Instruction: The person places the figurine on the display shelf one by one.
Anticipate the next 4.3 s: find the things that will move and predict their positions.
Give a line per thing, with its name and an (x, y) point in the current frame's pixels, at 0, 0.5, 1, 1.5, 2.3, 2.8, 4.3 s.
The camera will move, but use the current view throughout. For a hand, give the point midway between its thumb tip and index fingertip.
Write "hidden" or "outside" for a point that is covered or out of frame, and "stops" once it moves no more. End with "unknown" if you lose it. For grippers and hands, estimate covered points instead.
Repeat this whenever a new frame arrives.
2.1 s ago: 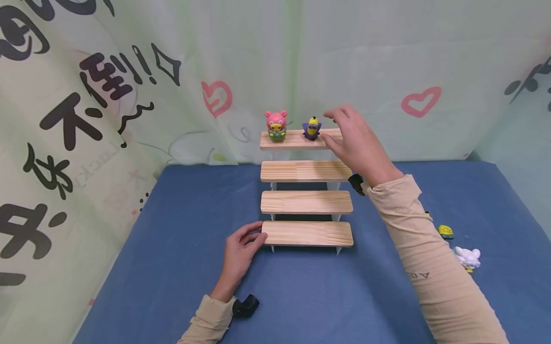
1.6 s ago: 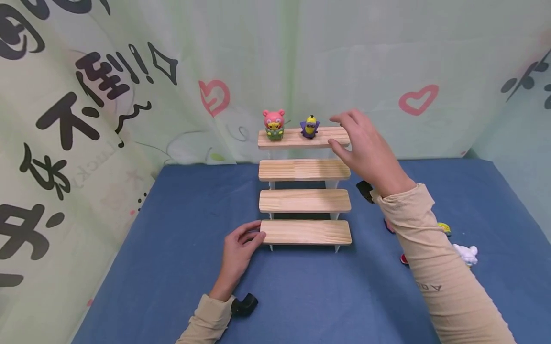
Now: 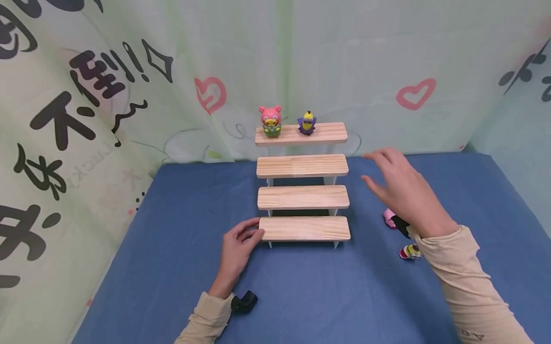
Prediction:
minion king figurine with crown: (411, 251) (411, 251) (411, 251) (411, 251) (411, 251) (411, 251) (405, 240)
right hand: (370, 171) (376, 187) (382, 203) (391, 213) (406, 227) (410, 240) (402, 243)

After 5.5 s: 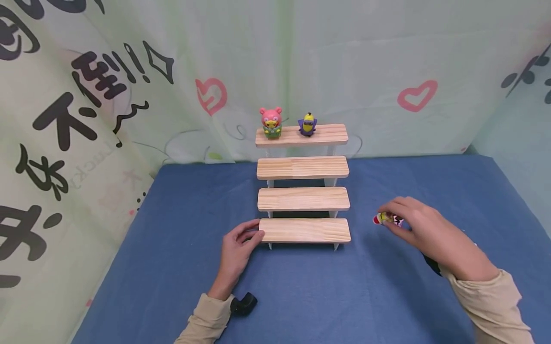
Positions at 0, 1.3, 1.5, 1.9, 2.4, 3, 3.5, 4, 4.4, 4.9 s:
minion king figurine with crown: (387, 219) (356, 191) (351, 188) (339, 179) (328, 172) (314, 167) (304, 164) (298, 160) stops
right hand: (385, 223) (355, 195) (351, 192) (340, 185) (329, 177) (314, 170) (305, 168) (298, 166) (295, 166) (294, 163)

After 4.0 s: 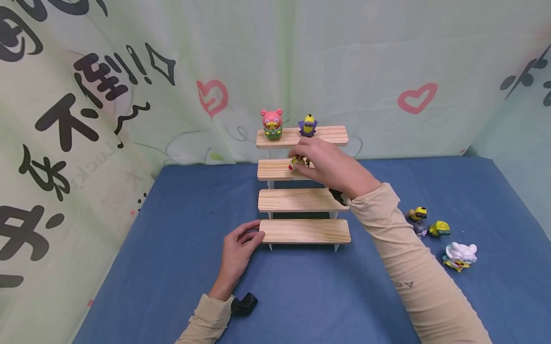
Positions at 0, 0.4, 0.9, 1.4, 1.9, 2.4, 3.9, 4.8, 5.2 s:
right hand: (299, 167) (296, 167) (294, 164) (295, 164) (298, 164) (306, 164) (355, 185) (375, 202) (386, 208)

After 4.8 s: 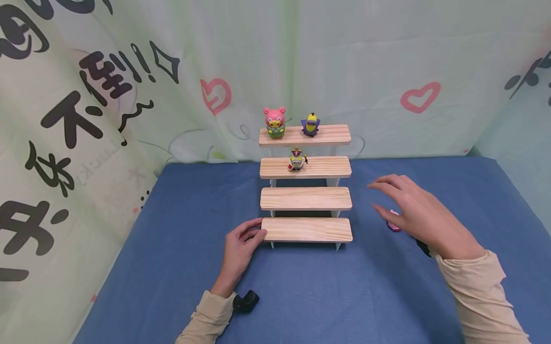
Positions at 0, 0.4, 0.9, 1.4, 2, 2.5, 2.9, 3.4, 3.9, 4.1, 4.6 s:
right hand: (377, 201) (388, 207) (401, 216) (416, 225) (430, 233) (441, 239) (450, 245) (453, 249) (455, 253) stops

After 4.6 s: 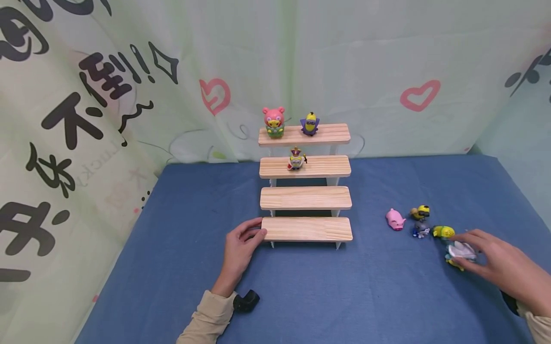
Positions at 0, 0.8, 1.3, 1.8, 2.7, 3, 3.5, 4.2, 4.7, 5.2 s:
Pikachu figurine with white hood: (460, 254) (458, 251) (457, 241) (443, 231) (414, 219) (405, 216) (395, 205) (382, 190) (371, 183) (361, 175)
right hand: (456, 252) (455, 247) (451, 241) (437, 230) (409, 220) (400, 216) (392, 205) (381, 191) (370, 185) (360, 175)

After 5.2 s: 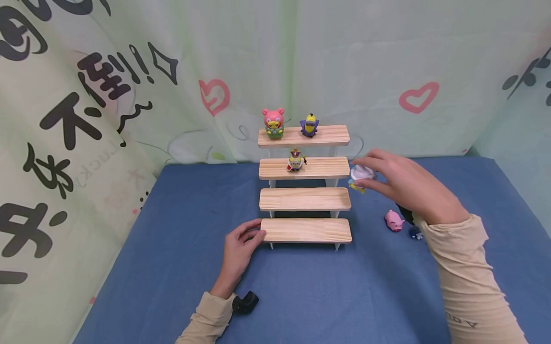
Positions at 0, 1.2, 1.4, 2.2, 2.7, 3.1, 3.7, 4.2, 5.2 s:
Pikachu figurine with white hood: (361, 177) (339, 161) (336, 159) (330, 157) stops
right hand: (359, 176) (339, 162) (336, 159) (330, 154) (328, 153) (325, 153) (325, 153) (331, 152) (357, 163)

